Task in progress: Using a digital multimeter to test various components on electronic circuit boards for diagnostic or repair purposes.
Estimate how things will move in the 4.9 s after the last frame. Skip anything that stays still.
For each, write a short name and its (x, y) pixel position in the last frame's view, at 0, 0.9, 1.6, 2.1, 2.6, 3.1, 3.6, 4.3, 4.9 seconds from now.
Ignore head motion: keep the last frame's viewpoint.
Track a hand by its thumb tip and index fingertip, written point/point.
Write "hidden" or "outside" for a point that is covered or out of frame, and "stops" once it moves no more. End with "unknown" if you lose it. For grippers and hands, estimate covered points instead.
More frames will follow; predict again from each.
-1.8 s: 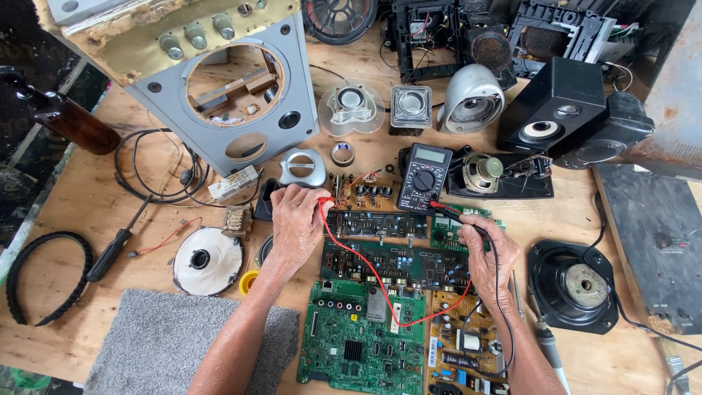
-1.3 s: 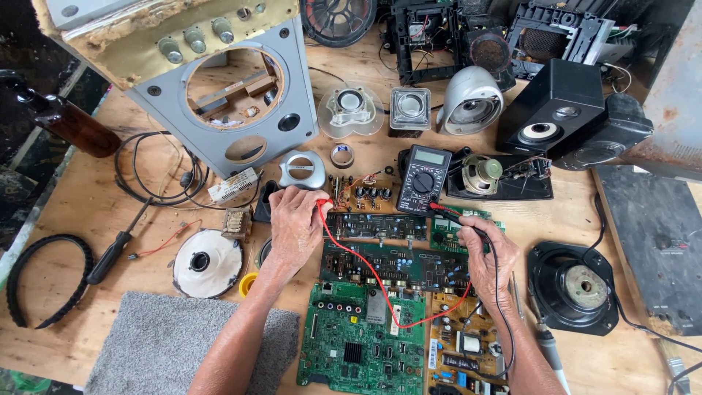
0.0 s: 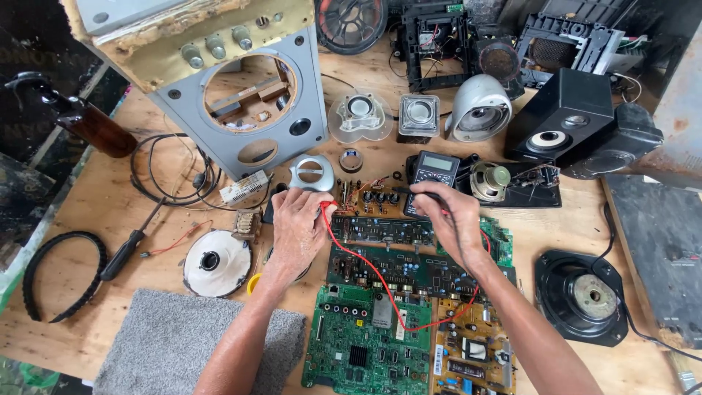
red multimeter test probe: (327, 204) (321, 205) (314, 205) (301, 221) (296, 229) stops
black multimeter test probe: (415, 191) (392, 181) (393, 178) (390, 180) (390, 180) (391, 180) (350, 204) (337, 207) (338, 206)
left hand: (335, 205)/(332, 205) (331, 205)/(327, 206) (324, 206)/(319, 206) (306, 223)/(305, 222) (299, 232)/(298, 230) stops
right hand: (417, 196)/(411, 187) (396, 181)/(392, 178) (397, 177)/(393, 174) (394, 180)/(392, 176) (394, 181)/(391, 177) (396, 182)/(393, 178) (352, 206)/(344, 202) (337, 207)/(330, 205) (339, 205)/(334, 204)

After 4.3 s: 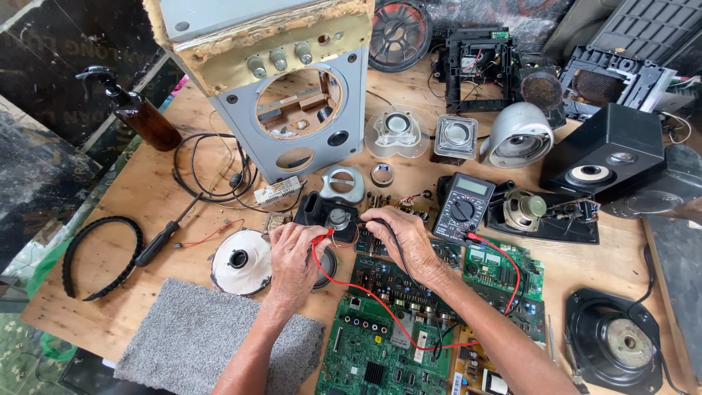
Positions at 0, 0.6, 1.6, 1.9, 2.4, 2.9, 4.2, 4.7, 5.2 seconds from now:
red multimeter test probe: (325, 235) (324, 235) (318, 247) (319, 249) (356, 274) (386, 317) (388, 338) (451, 316) (494, 325)
black multimeter test probe: (370, 219) (370, 218) (376, 217) (385, 216) (477, 268) (527, 307) (599, 341) (571, 326) (519, 343)
left hand: (329, 238)/(327, 234) (330, 239)/(327, 235) (330, 245)/(328, 248) (330, 247)/(328, 248) (362, 284)/(356, 276) (388, 329)/(390, 315) (397, 339)/(395, 329) (457, 324)/(455, 305) (485, 317)/(490, 307)
right hand: (370, 219)/(363, 217) (371, 218)/(366, 216) (374, 216)/(368, 214) (383, 217)/(376, 214) (490, 292)/(490, 277) (543, 325)/(541, 312) (607, 350)/(607, 346) (564, 339)/(566, 330) (517, 361)/(518, 346)

